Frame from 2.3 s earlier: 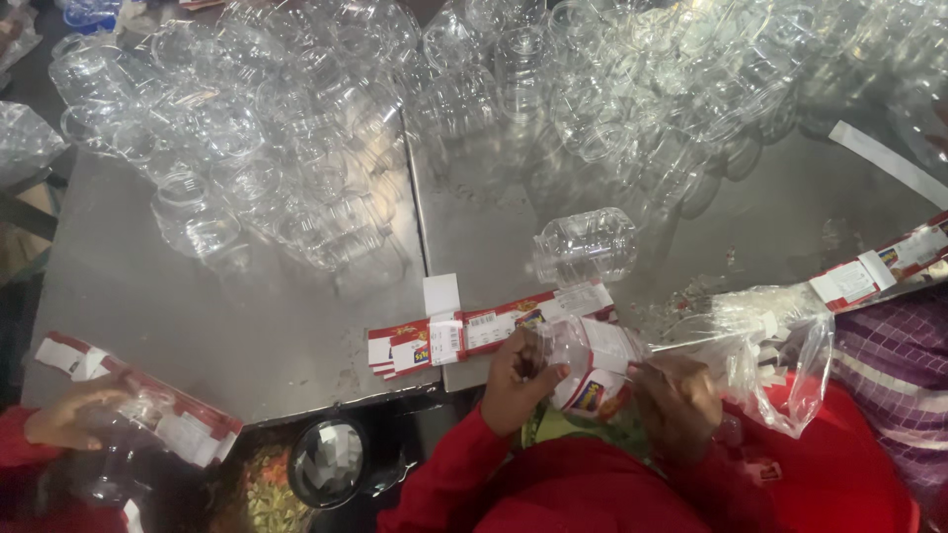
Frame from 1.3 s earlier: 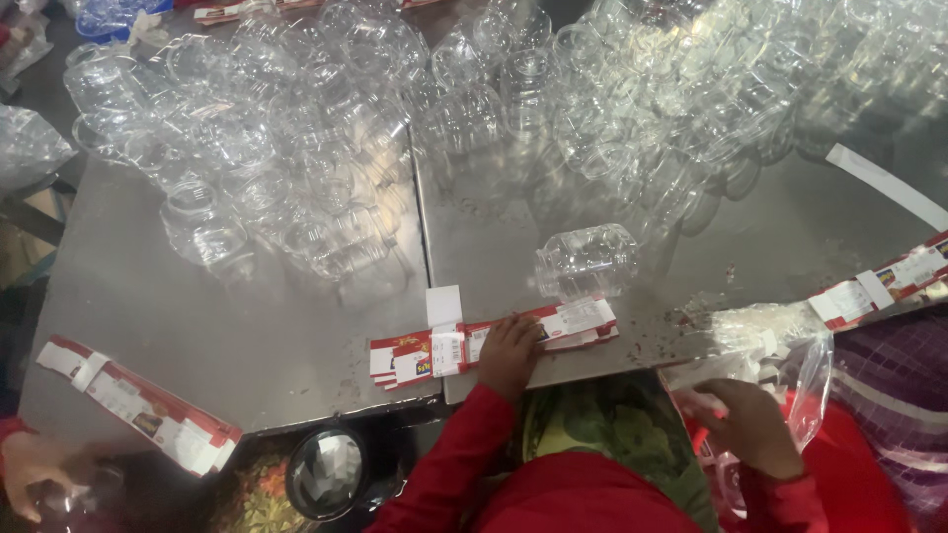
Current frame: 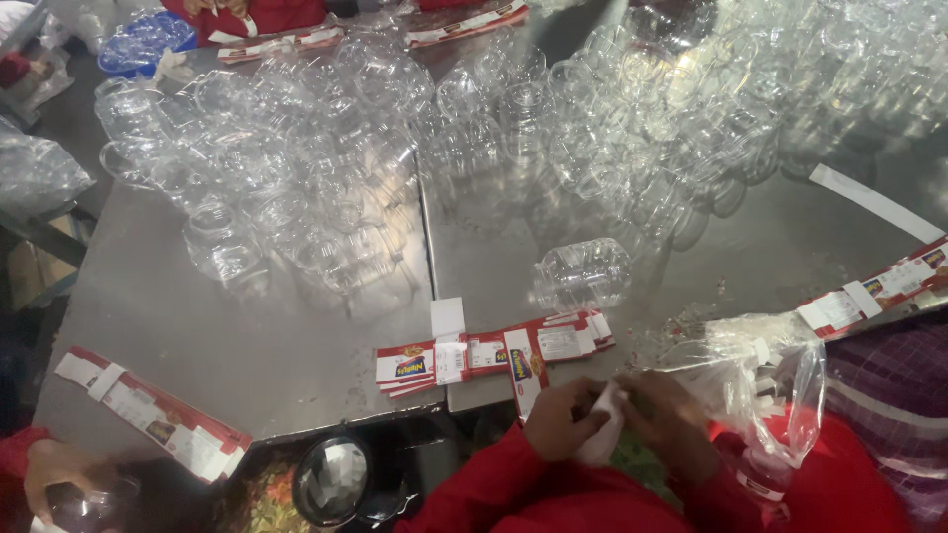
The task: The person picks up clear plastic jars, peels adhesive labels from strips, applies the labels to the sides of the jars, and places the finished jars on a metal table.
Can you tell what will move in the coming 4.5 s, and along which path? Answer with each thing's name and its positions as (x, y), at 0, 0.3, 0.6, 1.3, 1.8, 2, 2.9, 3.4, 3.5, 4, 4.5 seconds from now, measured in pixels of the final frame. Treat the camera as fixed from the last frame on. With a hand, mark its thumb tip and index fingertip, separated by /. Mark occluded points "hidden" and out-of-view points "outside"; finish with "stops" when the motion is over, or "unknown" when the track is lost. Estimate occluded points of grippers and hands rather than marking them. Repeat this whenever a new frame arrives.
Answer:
clear plastic jar: (582, 274) (582, 274) (582, 274) (582, 274) (582, 274) (582, 274) (582, 274) (582, 274) (582, 274) (582, 274) (600, 284)
red and white label strip: (595, 426) (598, 427) (592, 441) (582, 414) (602, 423) (589, 392) (603, 439) (588, 406) (593, 403) (712, 442) (804, 380)
left hand: (602, 416)/(600, 393) (595, 410)/(600, 394) (596, 415)/(597, 401) (571, 402)/(562, 398) (586, 403)/(575, 402) (557, 364)/(550, 362) (606, 422)/(616, 400) (579, 405)/(580, 372) (578, 405)/(583, 371) (672, 428)/(689, 399) (574, 306)/(576, 290)
right hand: (623, 398)/(622, 375) (627, 396)/(622, 383) (605, 412)/(602, 396) (710, 370)/(702, 369) (709, 383)/(707, 359) (619, 461)/(602, 447) (626, 409)/(625, 389) (752, 367)/(745, 365) (789, 365)/(786, 359) (655, 424)/(640, 413) (810, 381)/(803, 376)

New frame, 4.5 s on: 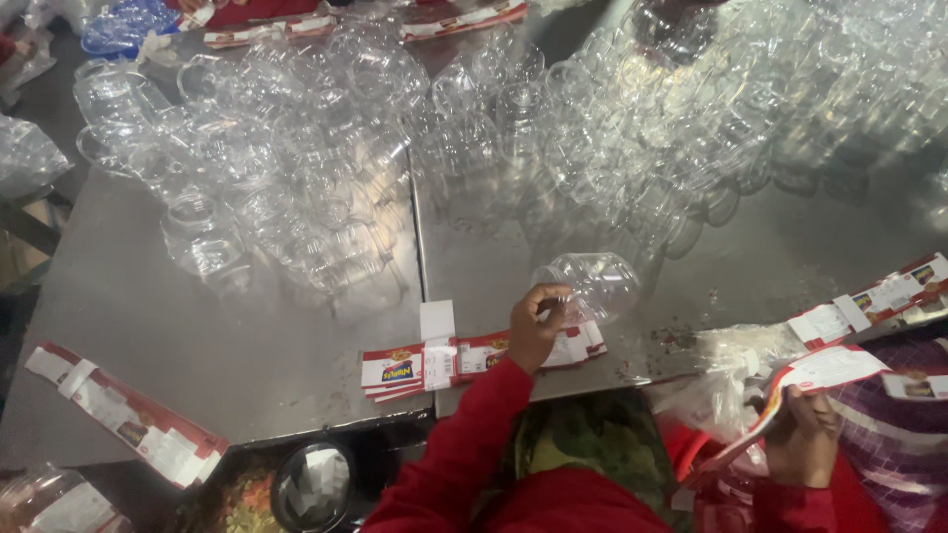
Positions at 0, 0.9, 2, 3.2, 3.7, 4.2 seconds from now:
clear plastic jar: (590, 287) (566, 416) (552, 331) (598, 407) hidden hidden
red and white label strip: (785, 388) (598, 450) (572, 384) (609, 444) hidden hidden
left hand: (563, 308)/(566, 292) (540, 440)/(529, 435) (520, 362)/(509, 342) (603, 442)/(580, 418) (553, 369)/(545, 344) (531, 366)/(526, 365)
right hand: (791, 389)/(785, 384) (625, 446)/(630, 450) (611, 408)/(607, 394) (612, 440)/(613, 369) (698, 439)/(711, 396) (671, 437)/(675, 407)

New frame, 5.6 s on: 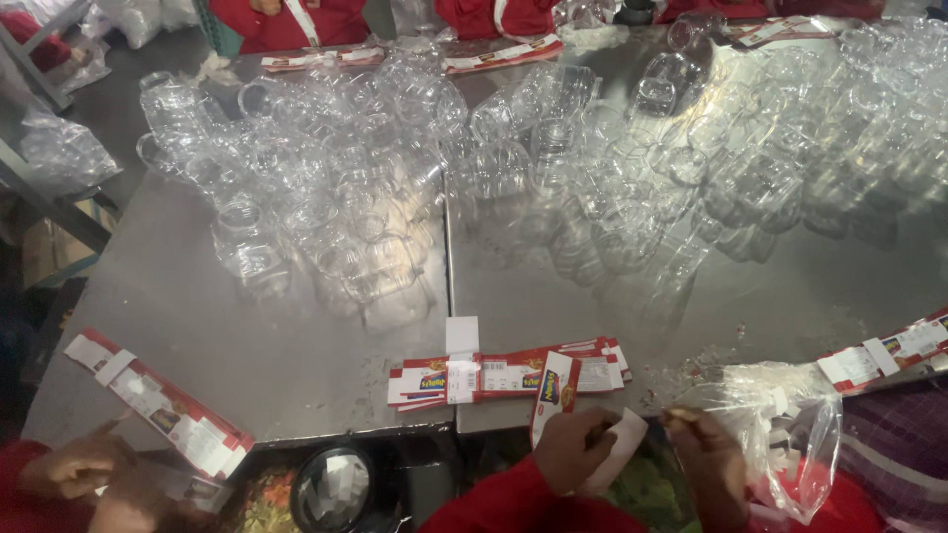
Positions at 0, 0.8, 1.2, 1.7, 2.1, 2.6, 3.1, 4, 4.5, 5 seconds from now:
red and white label strip: (610, 444) (598, 419) (570, 459) (599, 474) (589, 438) (607, 441) (649, 460) (768, 438) (675, 481) (626, 466)
clear plastic jar: hidden hidden hidden hidden hidden hidden hidden (518, 314) (592, 449) (591, 441)
left hand: (613, 440)/(619, 421) (583, 388)/(580, 385) (481, 362)/(513, 371) (610, 447)/(618, 427) (583, 427)/(590, 407) (592, 439)/(598, 425) (611, 394)/(624, 384) (510, 317)/(486, 309) (570, 422)/(576, 404) (569, 460)/(559, 452)
right hand: (675, 419)/(665, 414) (618, 456)/(605, 460) (679, 428)/(669, 428) (628, 437)/(626, 420) (690, 417)/(685, 414) (776, 411)/(781, 407) (654, 449)/(649, 448) (782, 431)/(778, 430) (695, 464)/(681, 453) (647, 455)/(649, 457)

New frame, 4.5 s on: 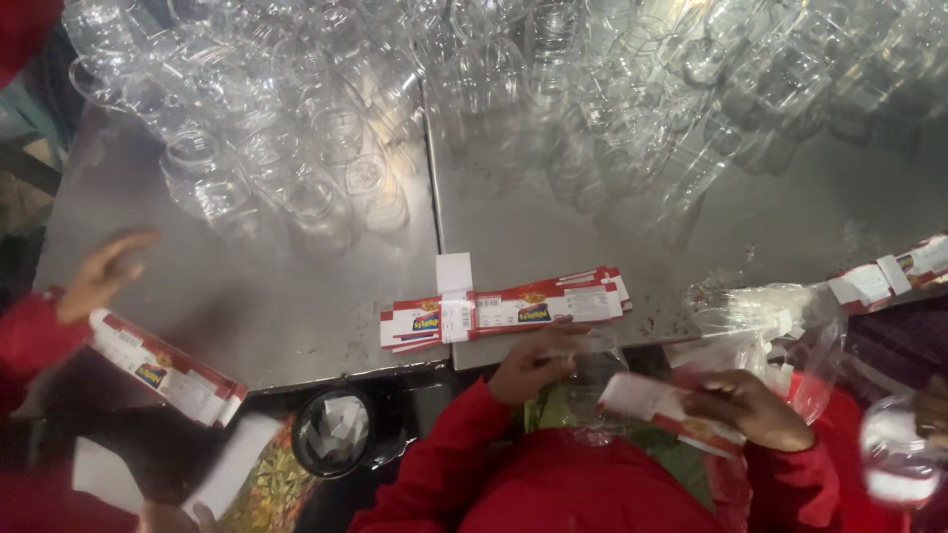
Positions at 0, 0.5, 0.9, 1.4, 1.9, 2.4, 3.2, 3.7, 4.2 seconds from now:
red and white label strip: (674, 415) (627, 406) (602, 408) (588, 344) (584, 346) (602, 375) hidden hidden hidden
clear plastic jar: (592, 392) (592, 384) (591, 386) (589, 383) (571, 304) (589, 358) hidden hidden hidden
red and white label strip: hidden hidden hidden hidden hidden hidden hidden (575, 300) (647, 377)
left hand: (570, 367)/(576, 349) (569, 404)/(559, 396) (567, 401)/(551, 367) (547, 336)/(552, 319) (546, 343)/(535, 320) (570, 366)/(556, 341) (562, 324)/(553, 294) (548, 312)/(541, 311) (615, 390)/(609, 385)
right hand: (695, 398)/(681, 388) (647, 393)/(649, 395) (629, 388)/(619, 384) (630, 403)/(624, 351) (628, 381)/(622, 358) (635, 360)/(644, 355) (710, 388)/(722, 368) (688, 390)/(694, 363) (678, 377)/(685, 371)

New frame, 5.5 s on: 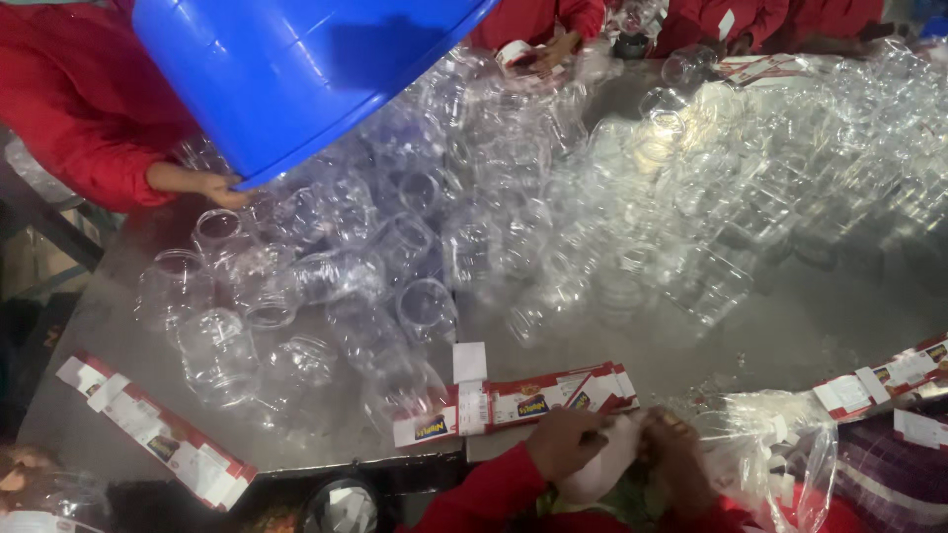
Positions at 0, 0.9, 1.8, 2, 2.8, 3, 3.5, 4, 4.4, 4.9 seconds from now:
red and white label strip: (604, 456) (571, 379) (598, 466) (595, 440) (665, 494) (720, 510) (742, 429) (744, 411) (727, 458) (628, 490)
clear plastic jar: hidden hidden hidden hidden (578, 326) (578, 326) (589, 325) (588, 326) (587, 448) (595, 454)
left hand: (604, 439)/(609, 427) (482, 310)/(489, 294) (605, 445)/(620, 429) (590, 426)/(603, 405) (649, 476)/(662, 463) (656, 452)/(678, 436) (580, 368)/(569, 306) (557, 335)/(546, 302) (582, 406)/(577, 376) (571, 471)/(565, 463)
right hand: (646, 423)/(639, 420) (663, 436)/(658, 431) (636, 439)/(637, 424) (683, 438)/(688, 426) (711, 435)/(708, 429) (654, 462)/(647, 462) (758, 429)/(757, 429) (753, 435)/(748, 430) (742, 448)/(739, 437) (648, 481)/(649, 488)

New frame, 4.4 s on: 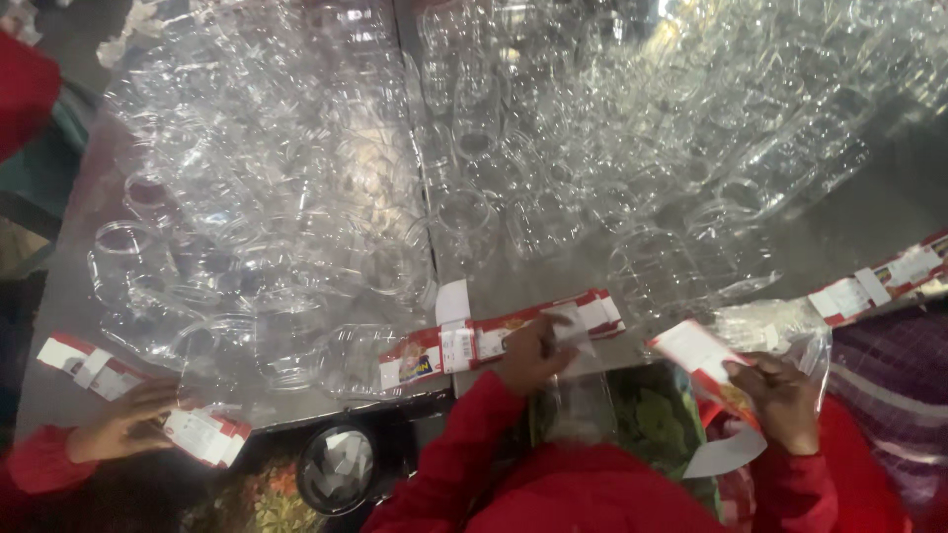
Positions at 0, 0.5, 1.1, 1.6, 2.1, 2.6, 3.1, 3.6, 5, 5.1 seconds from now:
red and white label strip: (718, 382) (618, 423) (596, 403) (608, 352) (599, 340) (614, 391) hidden hidden hidden hidden
clear plastic jar: (575, 388) (582, 394) (592, 392) (585, 319) (577, 339) (603, 372) hidden hidden hidden hidden
red and white label strip: hidden hidden hidden hidden hidden hidden hidden (566, 325) (594, 370) (570, 360)
left hand: (569, 346)/(562, 317) (560, 411)/(555, 404) (559, 384)/(564, 334) (532, 340)/(527, 320) (562, 362)/(539, 346) (586, 393)/(571, 367) (553, 341)/(545, 319) (545, 341)/(538, 338) (579, 349)/(576, 346) (543, 325)/(542, 313)
right hand: (733, 371)/(731, 360) (639, 412)/(640, 418) (625, 387)/(624, 380) (627, 387)/(629, 371) (631, 374)/(624, 363) (628, 369)/(625, 336) (700, 390)/(714, 375) (677, 396)/(680, 362) (606, 403)/(597, 392) (595, 432)/(590, 423)

